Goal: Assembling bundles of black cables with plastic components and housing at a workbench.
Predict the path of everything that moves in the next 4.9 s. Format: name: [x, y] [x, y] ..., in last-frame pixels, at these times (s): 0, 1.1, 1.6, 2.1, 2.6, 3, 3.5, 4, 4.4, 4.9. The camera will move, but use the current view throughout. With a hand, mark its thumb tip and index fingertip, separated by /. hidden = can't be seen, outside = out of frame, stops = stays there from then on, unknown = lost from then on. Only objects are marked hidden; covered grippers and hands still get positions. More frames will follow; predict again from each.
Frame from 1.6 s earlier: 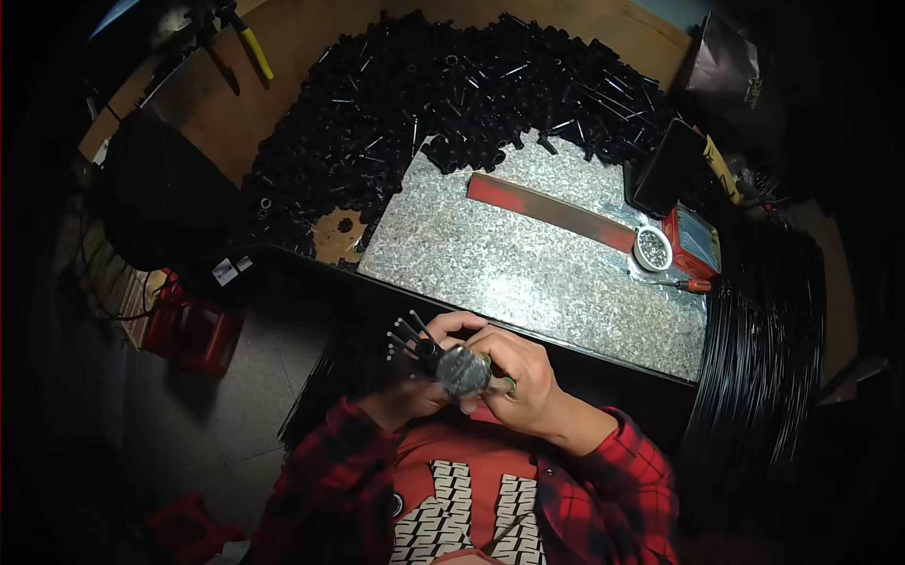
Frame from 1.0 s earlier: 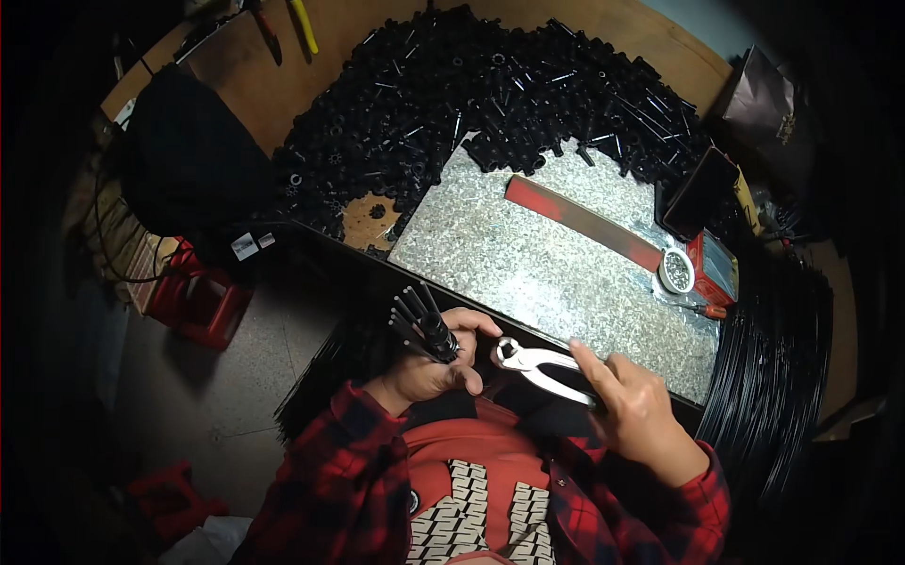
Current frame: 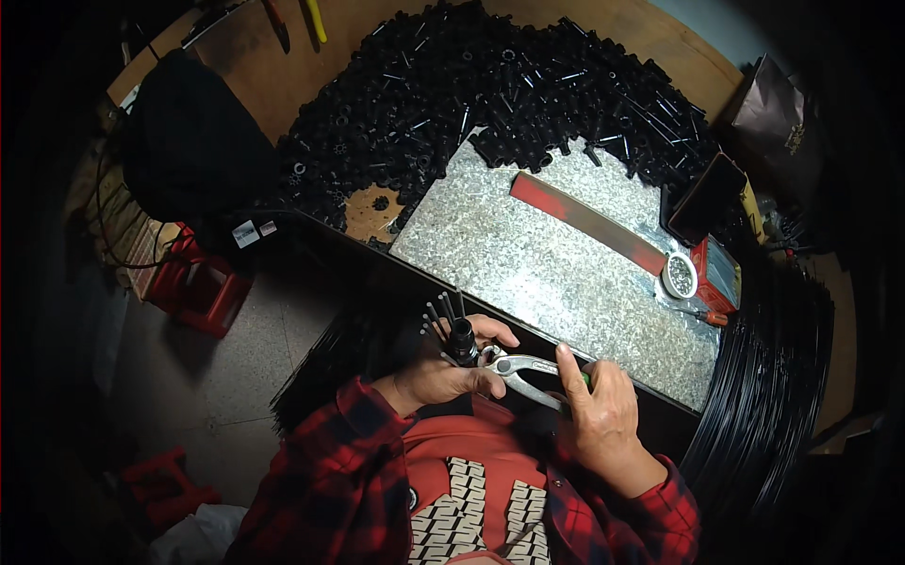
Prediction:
green-handled pincers: [544, 381] [566, 377] [579, 373] [565, 373] [569, 378] [577, 371] [567, 373] [568, 371] [565, 370] [560, 368]
black rib bundle with plastic hubs: [457, 339] [440, 348] [441, 358] [431, 359] [421, 361] [416, 353] [410, 353] [407, 351] [414, 356] [411, 364]
left hand: [501, 397]/[513, 342] [496, 404]/[504, 341] [496, 410]/[504, 346] [493, 414]/[501, 342] [490, 421]/[490, 344] [483, 409]/[482, 334] [477, 410]/[476, 331] [453, 410]/[473, 333] [475, 413]/[481, 350] [477, 423]/[485, 358]
right hand: [561, 393]/[561, 346] [572, 392]/[561, 344] [586, 384]/[566, 337] [566, 388]/[557, 340] [564, 390]/[552, 344] [573, 382]/[554, 335] [569, 386]/[548, 341] [570, 397]/[546, 351] stops

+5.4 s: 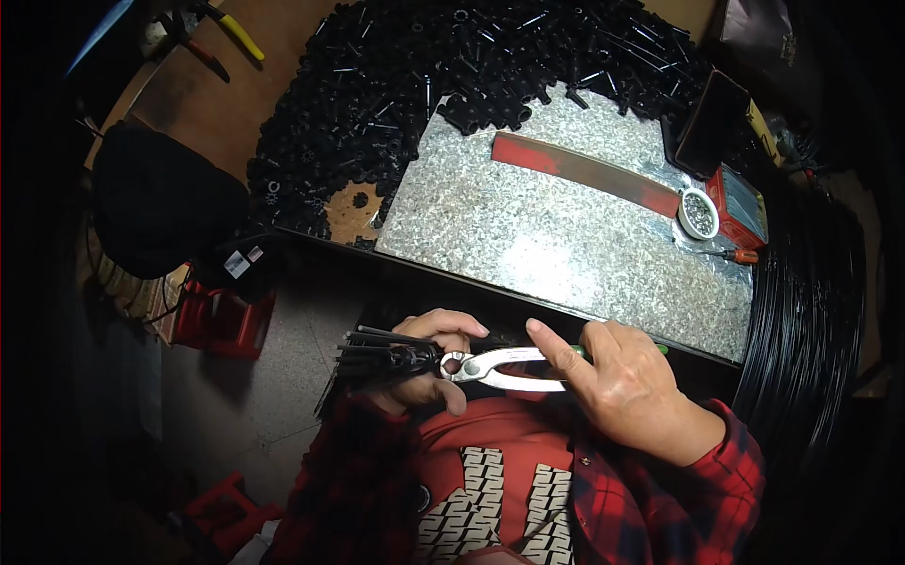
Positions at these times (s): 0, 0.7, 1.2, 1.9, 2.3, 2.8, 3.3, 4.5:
green-handled pincers: [529, 369] [570, 277] [597, 278] stops
black rib bundle with plastic hubs: [399, 357] [363, 310] [486, 323] [608, 351] [550, 373] [572, 364] [569, 353] [613, 315]
left hand: [461, 419]/[476, 325] [294, 324]/[395, 269] [309, 267]/[379, 264] [561, 360]/[561, 297] [623, 250]/[604, 169] [694, 299]/[679, 276] [663, 276]/[657, 270] [588, 197]/[611, 159]
right hand: [574, 371]/[538, 325] [584, 322]/[599, 250] [553, 408]/[562, 322] [560, 365]/[580, 362] [518, 371]/[542, 366] [620, 351]/[606, 315] [632, 302]/[631, 294] [621, 256]/[615, 250]

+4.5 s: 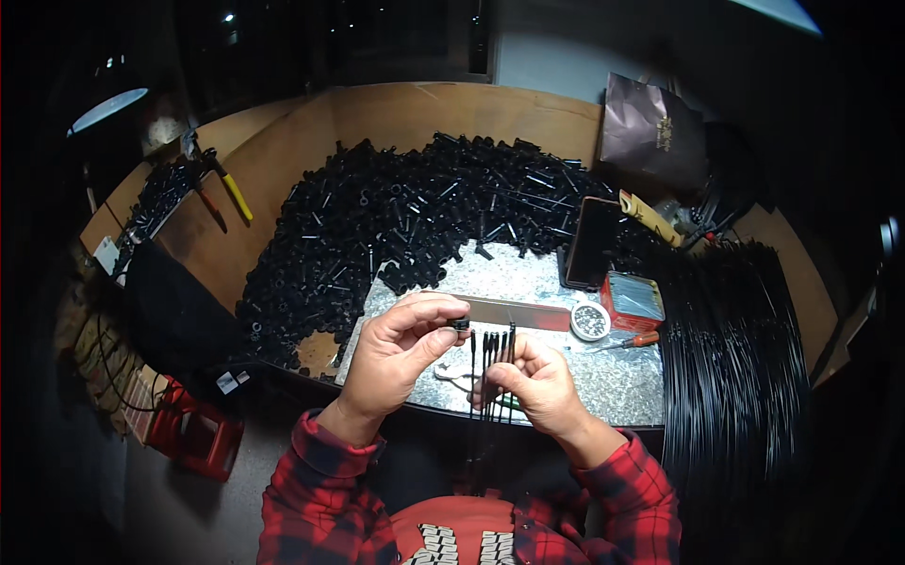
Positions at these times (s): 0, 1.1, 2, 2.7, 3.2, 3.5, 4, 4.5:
black rib bundle with plastic hubs: [488, 403] [524, 409] [496, 415] [465, 431] [434, 378] [407, 383] [404, 396] [392, 395]
left hand: [453, 333]/[464, 309] [494, 318]/[499, 294] [487, 360]/[497, 342] [447, 397]/[472, 369] [437, 367]/[405, 306] [419, 379]/[397, 352] [419, 401]/[415, 378] [412, 392]/[401, 373]
right hand: [493, 366]/[491, 363] [528, 379]/[534, 375] [497, 396]/[493, 392] [470, 417]/[448, 408] [433, 384]/[446, 381] [418, 395]/[423, 393] [414, 408]/[431, 402] [415, 415]/[418, 410]

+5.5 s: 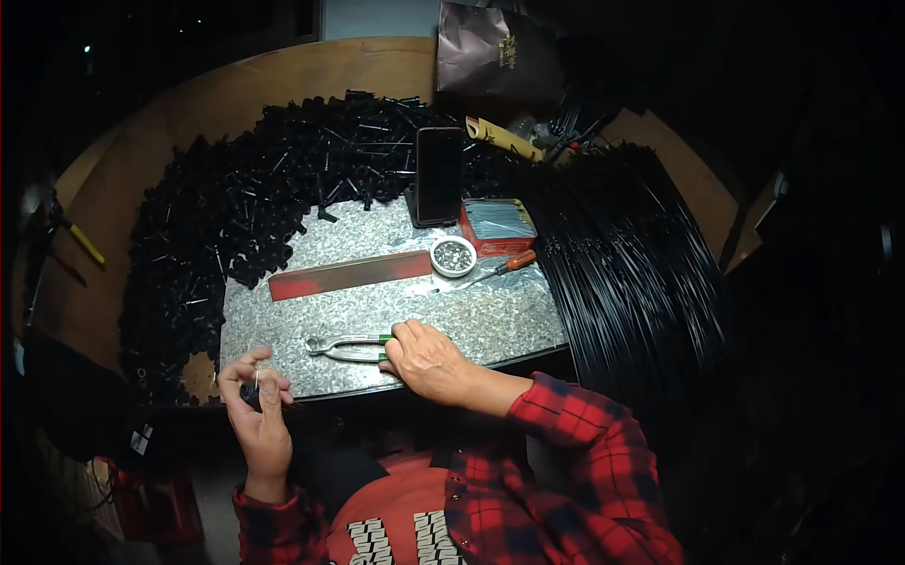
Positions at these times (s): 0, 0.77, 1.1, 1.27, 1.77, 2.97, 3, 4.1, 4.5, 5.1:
green-handled pincers: [371, 347] [391, 350] [397, 360] [397, 365] [396, 384] [401, 445] [398, 441] [404, 403] [422, 247] [412, 246]
black rib bundle with plastic hubs: [254, 395] [310, 422] [312, 420] [318, 422] [318, 427] [315, 445] [317, 445] [318, 441] [300, 456] [294, 456]
left hand: [264, 380]/[252, 364] [359, 427]/[311, 388] [359, 417]/[319, 382] [368, 423]/[327, 387] [370, 426]/[339, 405] [363, 481]/[346, 436] [364, 480]/[347, 435] [368, 465]/[340, 406] [350, 479]/[323, 409] [320, 463]/[299, 405]
right hand: [387, 367]/[401, 353] [415, 339]/[410, 324] [412, 354]/[407, 340] [414, 351]/[409, 338] [417, 371]/[427, 364] [449, 470]/[423, 439] [447, 461]/[417, 429] [425, 411]/[428, 397] [461, 269]/[463, 263] [438, 260]/[438, 258]

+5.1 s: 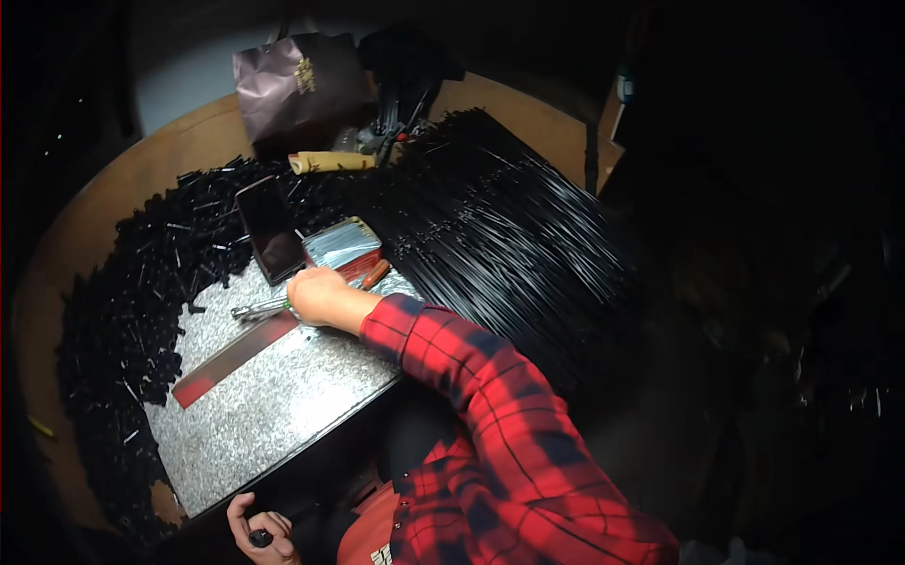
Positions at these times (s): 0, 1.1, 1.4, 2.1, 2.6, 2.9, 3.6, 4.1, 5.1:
green-handled pincers: [276, 304] [252, 350] [255, 401] [244, 444] [287, 527] [343, 483] [325, 496] [345, 490] [349, 483]
black rib bundle with plastic hubs: [260, 538] hidden hidden hidden hidden [306, 558] [287, 552] [260, 555] [274, 533]
left hand: [281, 536]/[244, 491] [275, 460]/[262, 433] [299, 466]/[280, 442] [294, 507]/[311, 513] [292, 531]/[257, 497] [336, 544]/[274, 507] [327, 547]/[257, 503] [306, 564]/[239, 503] [325, 535]/[257, 487]
right hand: [304, 305]/[305, 303] [292, 377]/[292, 368] [297, 429]/[296, 417] [305, 487]/[291, 471] [306, 541]/[295, 537] [319, 544]/[306, 542] [306, 551]/[292, 538] [369, 492]/[302, 488] [374, 478]/[306, 473]

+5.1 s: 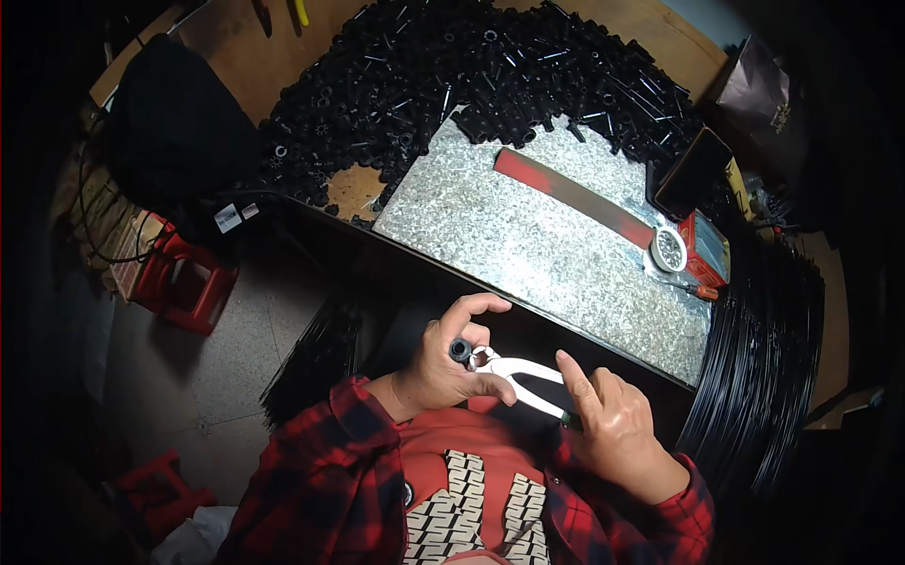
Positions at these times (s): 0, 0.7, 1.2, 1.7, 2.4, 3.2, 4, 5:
green-handled pincers: [534, 383] [517, 394] [575, 315] [618, 302] stops
black rib bundle with plastic hubs: [461, 350] [452, 357] [281, 284] hidden hidden hidden hidden hidden
bunch of loose black ribs: hidden hidden hidden [743, 363] [746, 345] [828, 279] [733, 182] [671, 205]
left hand: [513, 412]/[502, 305] [498, 387]/[504, 320] [242, 305]/[296, 246] unknown
right hand: [579, 413]/[565, 354] [569, 420]/[549, 373] [588, 353]/[609, 304] [738, 345]/[742, 341] [734, 333]/[742, 338] [823, 265]/[821, 286] [763, 222]/[752, 251] [690, 234]/[687, 255]

